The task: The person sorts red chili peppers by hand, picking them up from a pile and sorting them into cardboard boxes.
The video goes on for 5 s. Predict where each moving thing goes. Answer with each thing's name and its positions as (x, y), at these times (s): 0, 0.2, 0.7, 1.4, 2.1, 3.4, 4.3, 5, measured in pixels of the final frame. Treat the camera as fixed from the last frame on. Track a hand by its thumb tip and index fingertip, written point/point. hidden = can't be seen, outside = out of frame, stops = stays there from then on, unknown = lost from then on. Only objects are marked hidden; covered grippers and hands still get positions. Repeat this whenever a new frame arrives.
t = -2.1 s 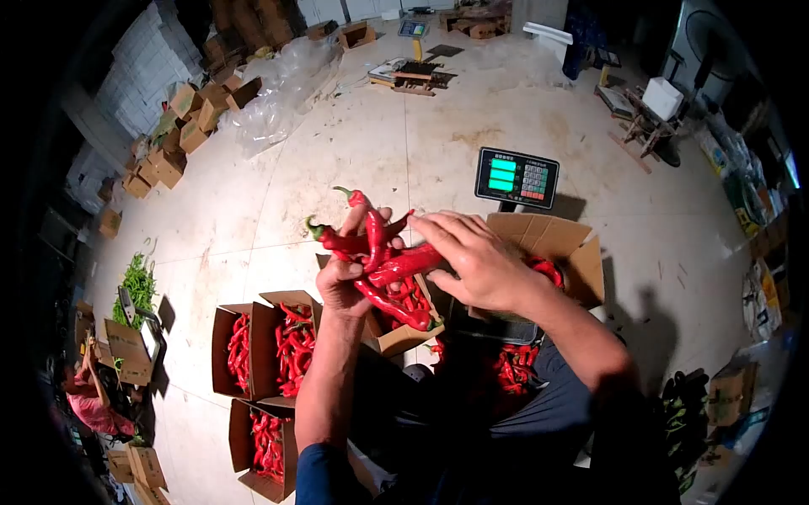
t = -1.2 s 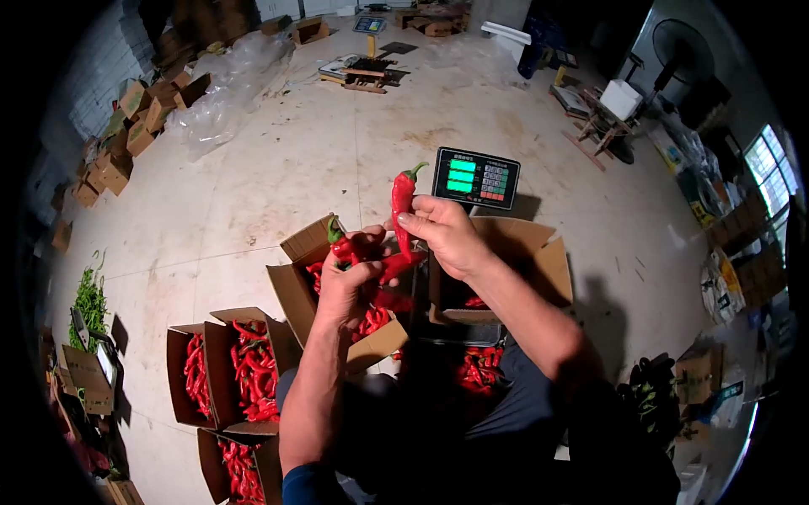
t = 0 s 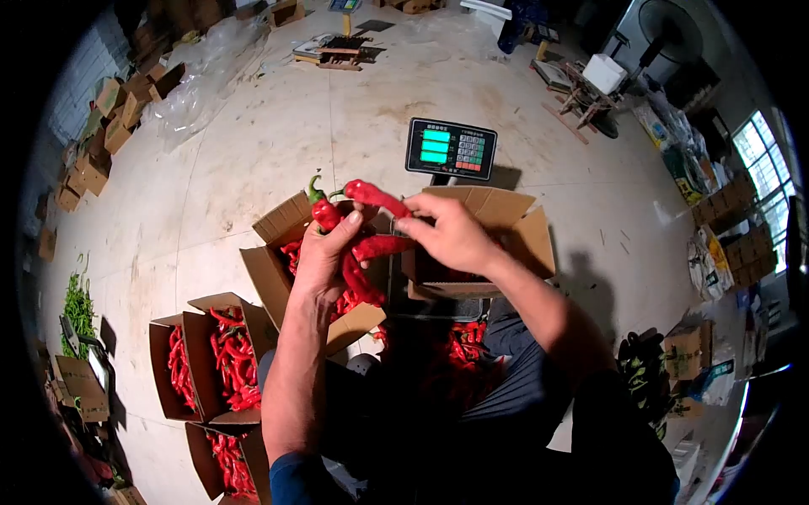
curved red chili pepper: (377, 197) (418, 181) (462, 217) hidden hidden hidden hidden hidden
broad red chili pepper: (379, 246) (368, 235) (364, 229) (428, 188) (383, 218) (400, 219) (459, 215) hidden
red chili pepper with green stem: (327, 216) (318, 208) (319, 205) (319, 205) (338, 201) (342, 214) (366, 194) (444, 215)
long red chili pepper: (360, 283) (348, 271) (352, 269) (363, 277) (360, 277) (378, 278) hidden (395, 299)
left hand: (356, 210)/(360, 205) (335, 221)/(336, 197) (326, 218)/(330, 193) (343, 199)/(346, 203) (370, 209)/(375, 208) (388, 218)/(387, 211) (397, 217)/(389, 213) (417, 225)/(422, 228)
right hand: (402, 225)/(398, 215) (431, 205)/(419, 210) (475, 200)/(478, 176) (432, 208)/(425, 216) (418, 229)/(408, 231) (427, 224)/(412, 248) (469, 195)/(471, 187) (440, 205)/(425, 208)

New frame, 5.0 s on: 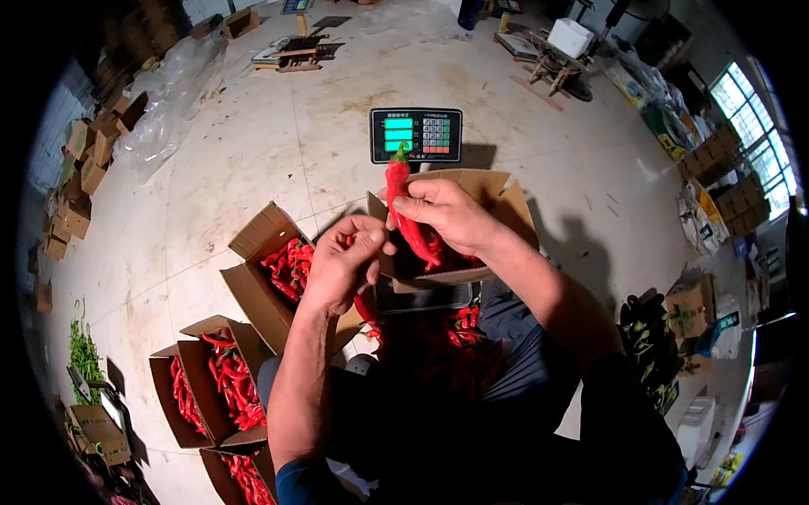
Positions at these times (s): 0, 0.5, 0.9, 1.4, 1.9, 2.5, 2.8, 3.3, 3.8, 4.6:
red chili pepper with green stem: (403, 211) (419, 203) hidden hidden hidden hidden hidden hidden hidden hidden
long red chili pepper: (364, 307) (345, 271) (345, 253) (354, 226) (358, 228) (358, 218) (398, 189) hidden hidden hidden
left hand: (375, 226)/(382, 228) (258, 213)/(312, 181) (260, 213)/(305, 186) (294, 198)/(312, 171) (350, 213)/(347, 188) (353, 214)/(350, 189) (249, 194)/(250, 175) (316, 292)/(281, 285) (295, 267)/(260, 257) (278, 265)/(270, 264)
right hand: (397, 201)/(383, 206) (429, 192)/(435, 174) (375, 237)/(371, 242) (377, 231)/(373, 247) (384, 221)/(377, 242) (387, 244)/(383, 245) (421, 207)/(419, 194) (438, 220)/(438, 186) (428, 289)/(418, 259) (427, 297)/(416, 269)

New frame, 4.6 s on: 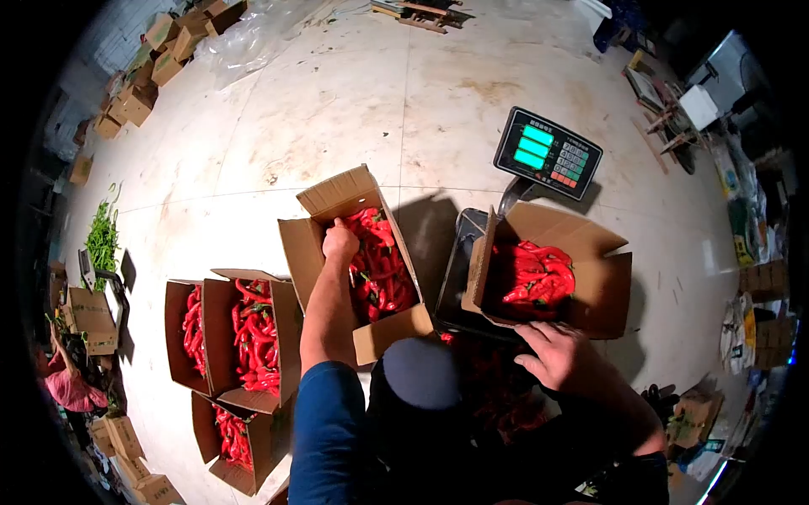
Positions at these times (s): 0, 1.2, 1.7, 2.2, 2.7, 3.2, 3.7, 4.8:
red chili pepper: hidden hidden (326, 200) (483, 202) (592, 275) (634, 273) (618, 280) (609, 252)
slender red chili pepper: hidden hidden hidden (483, 243) (558, 307) (498, 257) (477, 235) (482, 234)
orange-tipped red chili pepper: hidden hidden hidden (445, 322) (532, 355) (477, 310) (469, 285) (467, 285)
small red chili pepper: hidden hidden hidden hidden hidden (494, 347) (489, 309) hidden
red chili pepper with green stem: hidden hidden hidden (403, 351) (500, 385) (443, 340) (445, 312) (434, 324)
left hand: (346, 232)/(337, 226) (351, 223)/(341, 219) (323, 227)/(309, 210) (453, 269)/(448, 200) (549, 325)/(546, 275) (488, 283)/(484, 243) (467, 258)/(471, 234) (469, 262)/(473, 240)
right hand: (522, 362)/(523, 328) (523, 361)/(524, 329) (523, 365)/(522, 333) (537, 309)/(521, 272) (612, 278)/(588, 263) (667, 231)/(626, 238) (646, 238)/(608, 255) (605, 247)/(597, 248)

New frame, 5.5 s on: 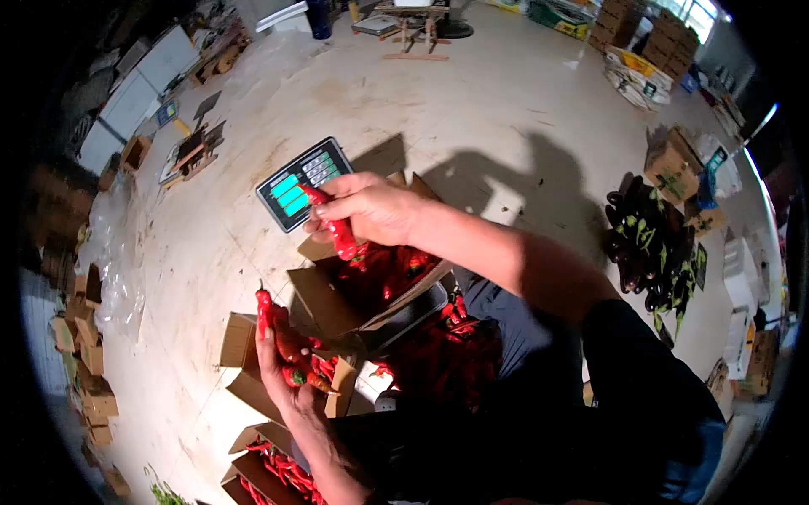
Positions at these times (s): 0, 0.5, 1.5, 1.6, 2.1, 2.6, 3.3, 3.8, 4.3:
red chili pepper: (335, 223) (330, 242) (377, 301) (399, 343) hidden hidden hidden hidden hidden
slender red chili pepper: (264, 314) (260, 314) (257, 314) (259, 315) (296, 307) (297, 311) (318, 246) hidden hidden
orange-tipped red chili pepper: (289, 345) (286, 347) (284, 344) (287, 346) (321, 342) (308, 344) (293, 328) (307, 321) (332, 271)
small red chili pepper: hidden (309, 345) (307, 343) (308, 343) (338, 348) (326, 342) (321, 334) (324, 345) (328, 356)
red chili pepper with green stem: (295, 374) (293, 378) (293, 377) (296, 375) (335, 377) (322, 377) (313, 372) (338, 362) (327, 383)
left hand: (264, 331)/(266, 311) (260, 334)/(262, 314) (258, 332)/(261, 313) (261, 330)/(262, 311) (308, 328)/(287, 300) (288, 327)/(283, 306) (268, 325)/(268, 301) (276, 317)/(285, 296) (291, 314)/(304, 303)
right hand: (321, 210)/(309, 205) (313, 230)/(300, 220) (317, 277)/(325, 297) (315, 285)/(322, 273) (321, 294)/(298, 287) (311, 295)/(308, 307) (326, 236)/(321, 211) (303, 330)/(312, 325) (313, 246)/(300, 255)

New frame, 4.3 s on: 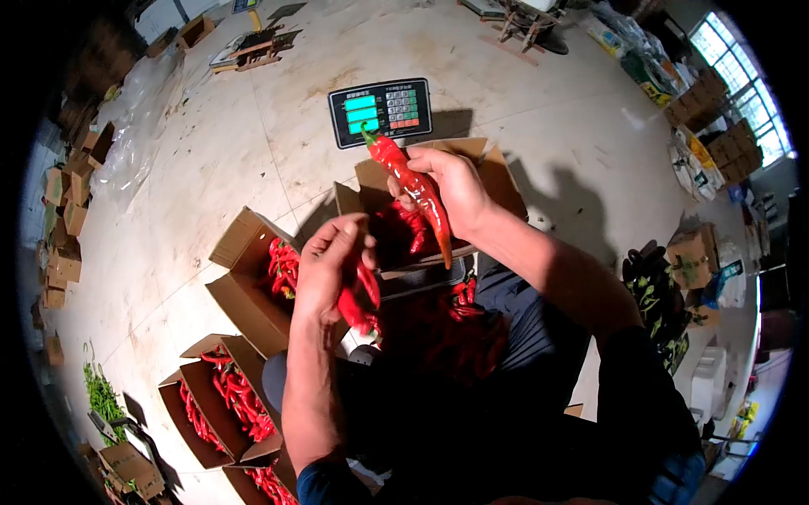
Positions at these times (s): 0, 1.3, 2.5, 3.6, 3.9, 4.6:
orange-tipped red chili pepper: (418, 192) (395, 183) hidden hidden hidden hidden
small red chili pepper: (368, 282) (399, 283) (362, 216) (373, 213) (374, 214) hidden
red chili pepper with green stem: (354, 312) (394, 314) (363, 306) (368, 302) (370, 299) (337, 275)
left hand: (349, 221)/(364, 216) (406, 243)/(411, 239) (357, 233)/(344, 197) (357, 223)/(348, 194) (357, 220)/(349, 196) (243, 247)/(284, 204)
right hand: (412, 159)/(390, 163) (395, 182)/(385, 173) (375, 224)/(371, 238) (385, 209)/(369, 213) (384, 210)/(374, 219) (355, 290)/(365, 287)

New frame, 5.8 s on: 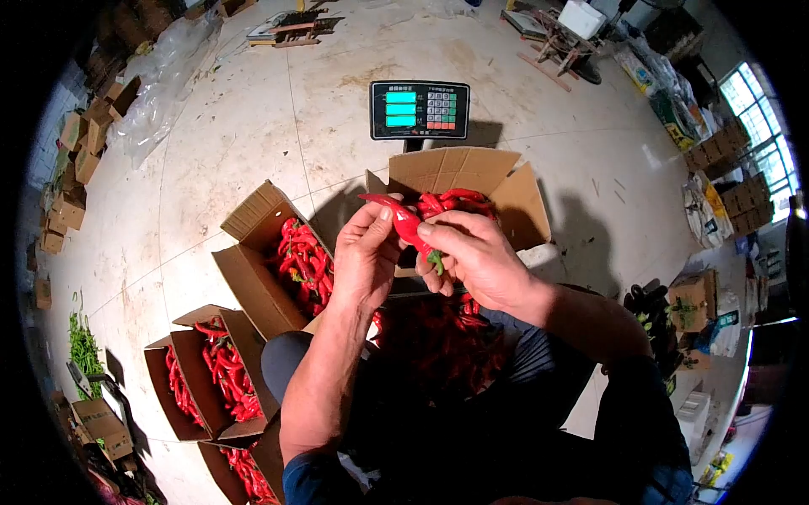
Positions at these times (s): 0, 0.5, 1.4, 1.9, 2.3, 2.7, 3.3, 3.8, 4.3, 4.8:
bunch of red chili peppers: hidden hidden hidden hidden hidden hidden (292, 235) (259, 236) (216, 232) (296, 240)
left hand: (384, 209)/(399, 199) (379, 204)/(388, 191) (324, 260)/(291, 239) (308, 249)/(301, 223) (303, 244)/(303, 221) (306, 240)/(305, 225) (290, 240)/(289, 228) (257, 237)/(250, 222) (207, 227)/(205, 216) (286, 227)/(288, 196)
right hand: (425, 227)/(417, 240) (420, 237)/(418, 234) (455, 218)/(455, 192) (454, 240)/(450, 214) (446, 246)/(443, 219) (443, 254)/(440, 230) (437, 266)/(434, 244) (430, 271)/(423, 246) (414, 272)/(409, 248) (363, 207)/(330, 223)

